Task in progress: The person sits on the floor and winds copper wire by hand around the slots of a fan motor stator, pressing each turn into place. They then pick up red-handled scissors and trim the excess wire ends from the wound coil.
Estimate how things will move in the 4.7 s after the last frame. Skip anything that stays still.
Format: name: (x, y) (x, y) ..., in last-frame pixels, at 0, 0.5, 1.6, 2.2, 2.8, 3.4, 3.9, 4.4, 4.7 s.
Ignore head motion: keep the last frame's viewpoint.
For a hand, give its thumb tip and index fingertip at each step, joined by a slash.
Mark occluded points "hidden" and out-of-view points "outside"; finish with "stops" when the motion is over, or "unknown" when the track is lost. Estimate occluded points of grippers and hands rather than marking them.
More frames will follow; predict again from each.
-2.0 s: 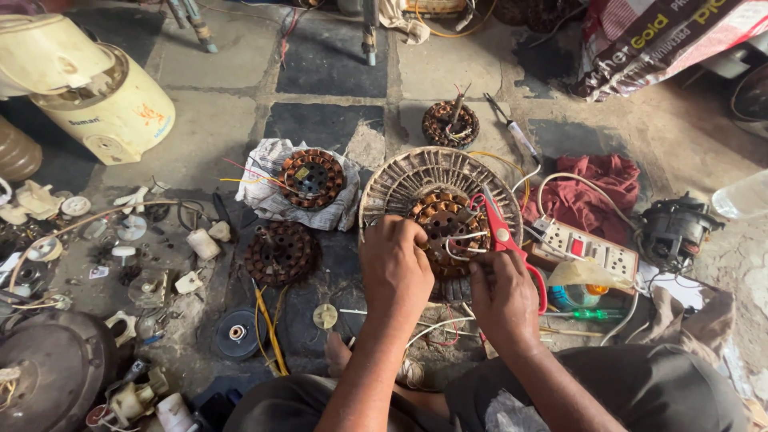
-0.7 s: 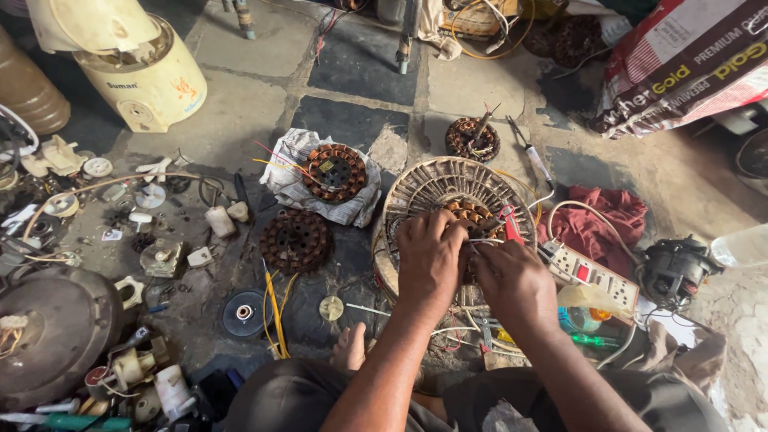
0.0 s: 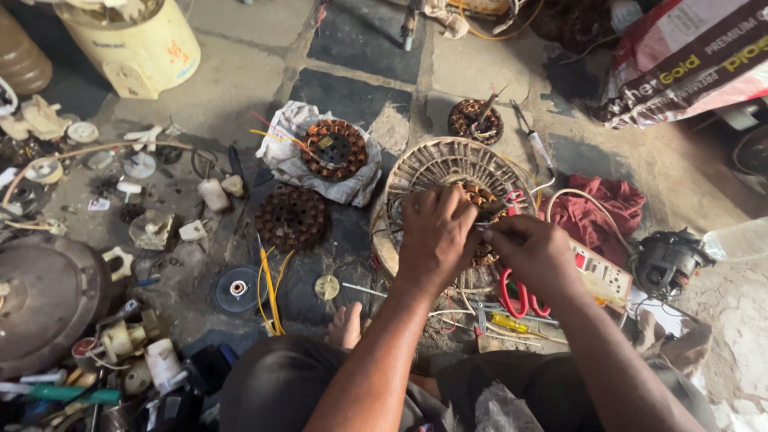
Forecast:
copper-wound stator with white-sleeved leads: (469, 218) (458, 215) (501, 205) (517, 185) (543, 193) (533, 191) (539, 188) (527, 184) (522, 186)
left hand: (475, 226)/(465, 215) (454, 218)/(451, 208) (489, 235)/(506, 222) (505, 193)/(493, 194) (531, 212)/(529, 204) (538, 211)/(530, 204) (538, 211)/(533, 203) (525, 201)/(517, 195) (526, 201)/(520, 193)
right hand: (490, 239)/(494, 232) (482, 243)/(488, 234) (530, 242)/(533, 218) (531, 225)/(533, 210) (555, 235)/(558, 220) (549, 232)/(553, 216) (555, 230)/(551, 203) (543, 226)/(533, 193) (534, 227)/(526, 200)

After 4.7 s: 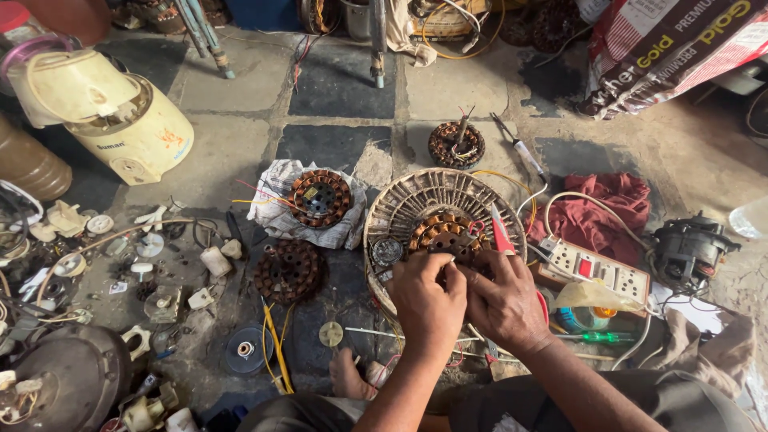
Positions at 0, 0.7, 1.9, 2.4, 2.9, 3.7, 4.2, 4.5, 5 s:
copper-wound stator with white-sleeved leads: (449, 250) (454, 251) (431, 260) (439, 258) (438, 248) (452, 263) (463, 249) (458, 253) (452, 258)
left hand: (454, 267)/(448, 258) (458, 274)/(450, 267) (426, 283)/(424, 271) (437, 278)/(430, 272) (445, 270)/(439, 269) (435, 281)/(436, 264) (461, 279)/(456, 262) (457, 276)/(449, 264) (453, 281)/(448, 272)
right hand: (470, 291)/(456, 265) (491, 274)/(493, 242) (478, 237)/(481, 232) (481, 295)/(478, 278) (471, 283)/(469, 271) (481, 298)/(482, 285) (493, 285)/(490, 270) (498, 283)/(494, 258) (492, 295)/(483, 280)

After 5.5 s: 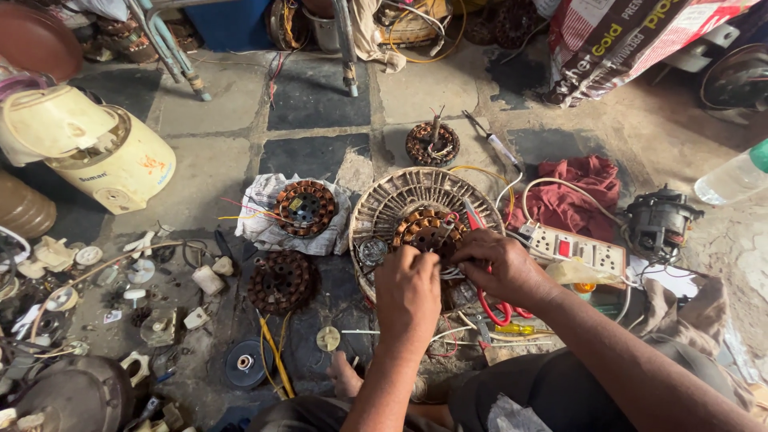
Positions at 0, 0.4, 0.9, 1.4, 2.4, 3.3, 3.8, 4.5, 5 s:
copper-wound stator with white-sleeved leads: (430, 244) (432, 235) (441, 237) (441, 238) (464, 250) (449, 220) (453, 221) (459, 215) (452, 211)
left hand: (438, 267)/(431, 262) (453, 267)/(438, 260) (456, 282)/(450, 264) (451, 272)/(444, 264) (448, 277)/(453, 263) (439, 243)/(439, 233) (447, 245)/(446, 235) (457, 228)/(448, 229) (451, 225)/(448, 224)
right hand: (466, 270)/(456, 258) (467, 261)/(458, 253) (475, 262)/(467, 253) (475, 264)/(465, 254) (489, 286)/(487, 272) (483, 236)/(478, 227) (480, 246)/(476, 235) (481, 247)/(490, 227) (486, 248)/(462, 226)

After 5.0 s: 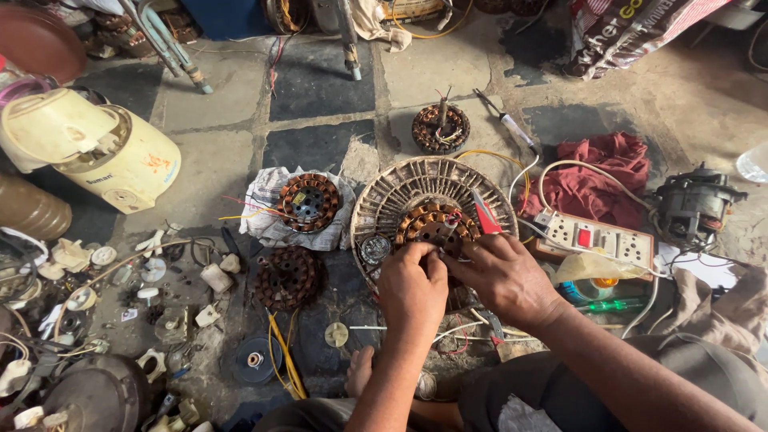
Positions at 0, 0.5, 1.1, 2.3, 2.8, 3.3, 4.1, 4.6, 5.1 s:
copper-wound stator with white-sleeved leads: (436, 239) (435, 236) (430, 237) (418, 242) (419, 250) stops
left hand: (434, 255)/(432, 253) (433, 256)/(426, 248) (421, 252)/(418, 253) (413, 261)/(412, 256) (399, 263)/(397, 260) (412, 280)/(405, 273) (412, 273)/(409, 265) (414, 265)/(408, 264) (418, 270)/(411, 265)
right hand: (475, 280)/(446, 256) (465, 277)/(445, 249) (460, 277)/(437, 246) (446, 222)/(444, 208) (441, 237)/(442, 219) (441, 223)/(439, 224) (440, 208)/(434, 214) (441, 204)/(433, 215) (449, 272)/(446, 260)

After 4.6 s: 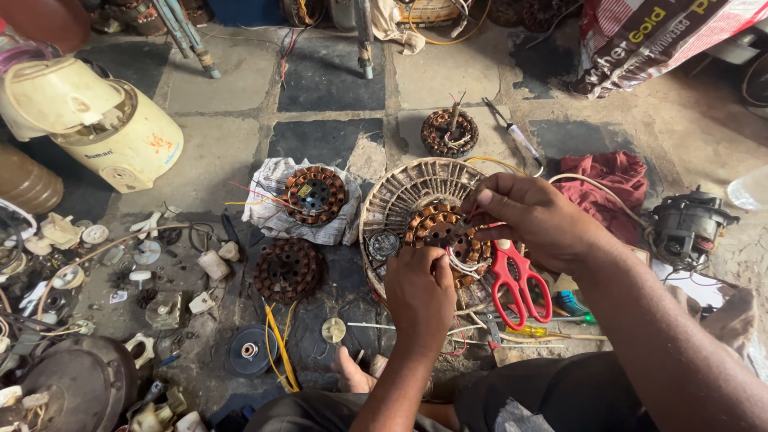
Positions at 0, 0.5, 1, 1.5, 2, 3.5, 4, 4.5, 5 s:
copper-wound stator with white-sleeved leads: (448, 244) (445, 240) (456, 246) (457, 244) (449, 246) (611, 321) (608, 324) (641, 383) outside
left hand: (444, 255)/(438, 254) (447, 260)/(440, 254) (447, 280)/(458, 260) (463, 276)/(461, 261) (463, 284)/(458, 272) (556, 333)/(554, 314) (576, 320)/(565, 321) outside outside
right hand: (481, 195)/(470, 205) (479, 263)/(476, 251) (483, 280)/(479, 262) (493, 269)/(499, 253) (488, 268)/(483, 253) (601, 338)/(600, 312) (594, 339)/(587, 322) (620, 382)/(615, 354) outside

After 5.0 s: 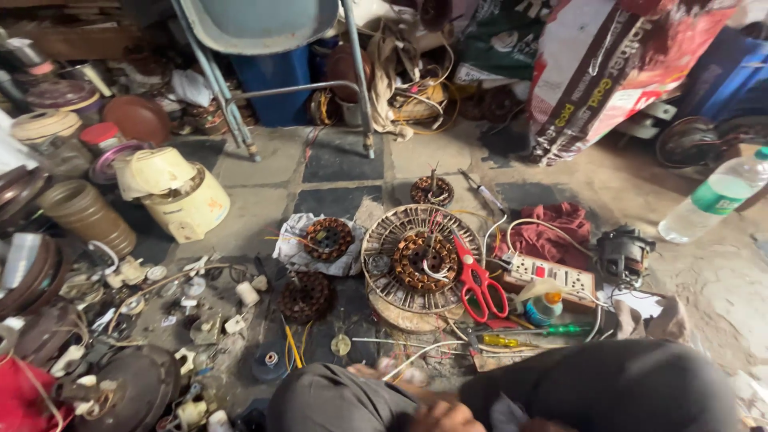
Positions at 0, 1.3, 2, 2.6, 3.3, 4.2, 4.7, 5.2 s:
red-handled scissors: (474, 275) (474, 275) (474, 275) (504, 272) (523, 269) (513, 267) (545, 256) (501, 252)
copper-wound stator with white-sleeved leads: (425, 260) (425, 260) (425, 260) (467, 250) (472, 250) (472, 254) (473, 250) (467, 271)
thin yellow wire: (294, 342) (453, 375) (442, 367) stops
left hand: outside/(475, 429) (434, 375)/(419, 345) (407, 282)/(405, 274) (471, 219)/(464, 218) (475, 221)/(468, 218) (473, 226)/(470, 216) (474, 217)/(469, 215) (459, 227)/(460, 225)
right hand: (476, 413)/(471, 399) (457, 386)/(465, 348) (457, 344)/(461, 319) (509, 304)/(529, 277) (533, 288)/(546, 319) (530, 279)/(520, 304) (543, 276)/(544, 301) (532, 273)/(529, 246)

